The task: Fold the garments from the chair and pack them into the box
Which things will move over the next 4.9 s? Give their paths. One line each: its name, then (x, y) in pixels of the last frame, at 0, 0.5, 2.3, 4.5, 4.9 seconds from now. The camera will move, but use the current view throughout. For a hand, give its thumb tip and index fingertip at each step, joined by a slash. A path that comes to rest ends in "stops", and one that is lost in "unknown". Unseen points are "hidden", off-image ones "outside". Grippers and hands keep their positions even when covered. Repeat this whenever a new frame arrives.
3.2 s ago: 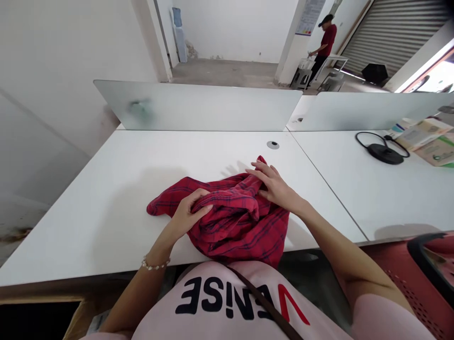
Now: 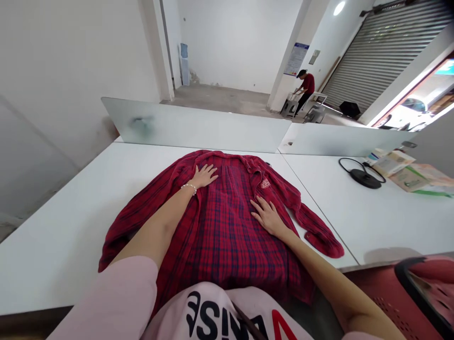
red plaid shirt: (227, 225) (227, 223) (235, 210) (230, 214) (230, 213)
right hand: (254, 212)/(251, 201) (280, 223)/(276, 214) (249, 269)/(252, 278) (181, 288)/(171, 274) (195, 272)/(187, 275)

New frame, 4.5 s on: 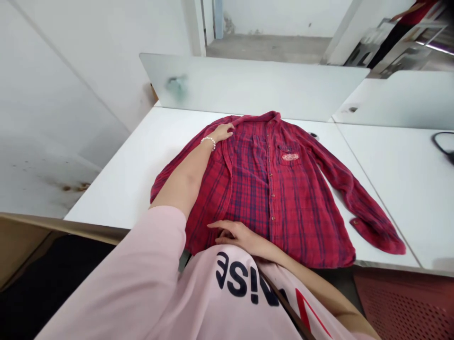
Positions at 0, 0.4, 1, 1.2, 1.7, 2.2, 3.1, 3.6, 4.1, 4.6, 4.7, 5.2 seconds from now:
red plaid shirt: (262, 187) (265, 185) (268, 184) (269, 184) (269, 183) (268, 181) (267, 178) stops
right hand: (215, 240)/(206, 228) (227, 231)/(219, 232) (263, 224)/(261, 223) (258, 233)/(253, 230) (255, 231)/(247, 231) (258, 260)/(256, 258) (225, 243)/(218, 244) (230, 233)/(235, 231) (246, 227)/(242, 233) (227, 247)/(225, 250) (225, 255)/(220, 257) (250, 249)/(245, 237)

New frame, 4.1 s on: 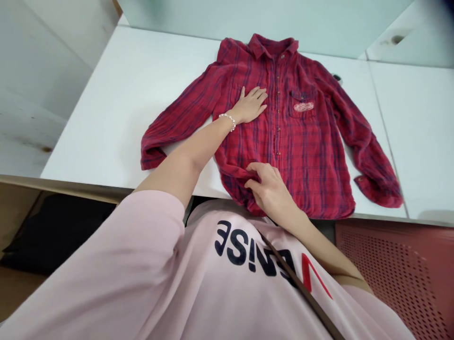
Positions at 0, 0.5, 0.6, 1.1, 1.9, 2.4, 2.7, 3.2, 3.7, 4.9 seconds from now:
left hand: (266, 107)/(271, 96) (266, 107)/(271, 95) (266, 107)/(271, 95) (269, 109)/(276, 96) (209, 208)/(211, 205) (181, 206)/(185, 207) (227, 204)/(229, 197) (221, 206)/(228, 206) (235, 198)/(238, 198) (289, 143)/(292, 147)
right hand: (251, 184)/(246, 190) (230, 203)/(228, 205) (228, 210)/(222, 212) (252, 205)/(247, 194) (241, 163)/(237, 150) (239, 163)/(238, 150) (239, 164)/(237, 150) (246, 167)/(244, 151) (378, 203)/(379, 196) (304, 159)/(296, 147)

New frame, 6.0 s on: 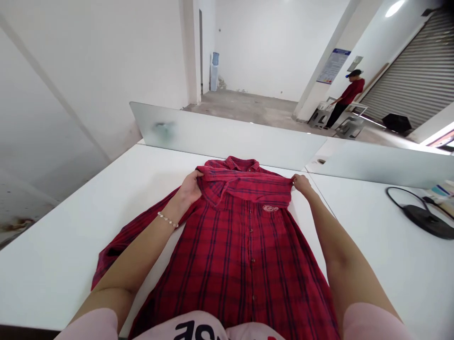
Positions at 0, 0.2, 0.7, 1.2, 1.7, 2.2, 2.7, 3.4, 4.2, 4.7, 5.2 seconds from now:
red plaid shirt: (243, 236) (242, 235) (242, 234) (242, 232) (242, 235) (243, 236) (243, 236) (240, 244) (242, 248) (242, 242) (238, 244)
left hand: (204, 173)/(206, 170) (202, 175)/(203, 175) (208, 183)/(206, 171) (197, 174)/(199, 168) (206, 184)/(209, 184) (199, 184)/(193, 178) (158, 186)/(158, 184) (110, 193)/(109, 191) (228, 227)/(235, 220) (210, 252)/(220, 235) (190, 198)/(198, 189)
right hand: (291, 180)/(291, 180) (295, 182)/(291, 181) (258, 187)/(258, 179) (258, 192)/(256, 183) (264, 199)/(259, 190) (266, 193)/(264, 185) (243, 196)/(243, 186) (241, 196)/(241, 186) (271, 242)/(270, 237) (246, 244)/(242, 233) (252, 222)/(251, 220)

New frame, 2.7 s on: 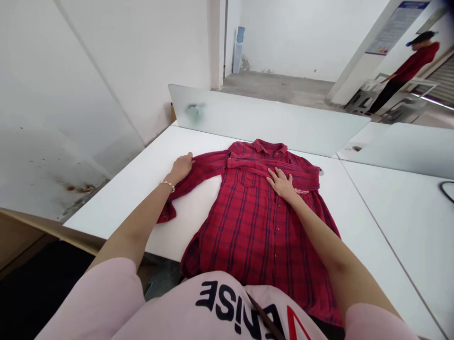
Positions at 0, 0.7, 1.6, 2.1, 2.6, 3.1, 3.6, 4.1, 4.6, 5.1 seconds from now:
left hand: (193, 162)/(192, 161) (163, 162)/(162, 161) (257, 199)/(262, 194) (239, 218)/(248, 206) (223, 172)/(230, 166) (217, 151)/(215, 152) (249, 156)/(250, 148) (247, 161)/(247, 157) (239, 157)/(231, 148) (236, 160)/(234, 154)
right hand: (268, 177)/(268, 169) (266, 177)/(267, 168) (297, 216)/(295, 213) (270, 218)/(267, 209) (282, 194)/(279, 194) (293, 176)/(292, 171) (316, 164)/(317, 166) (294, 173)/(295, 168) (299, 171)/(303, 165) (297, 175)/(301, 172)

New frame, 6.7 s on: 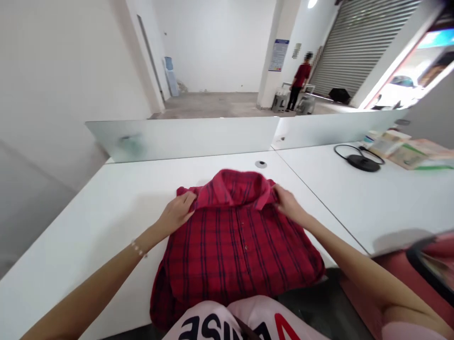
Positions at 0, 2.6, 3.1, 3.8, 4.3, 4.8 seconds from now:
red plaid shirt: (238, 241) (233, 233) (223, 236) (237, 233) stops
left hand: (190, 206)/(196, 201) (178, 186)/(170, 185) unknown
right hand: (273, 200)/(268, 193) (270, 178)/(274, 182) unknown

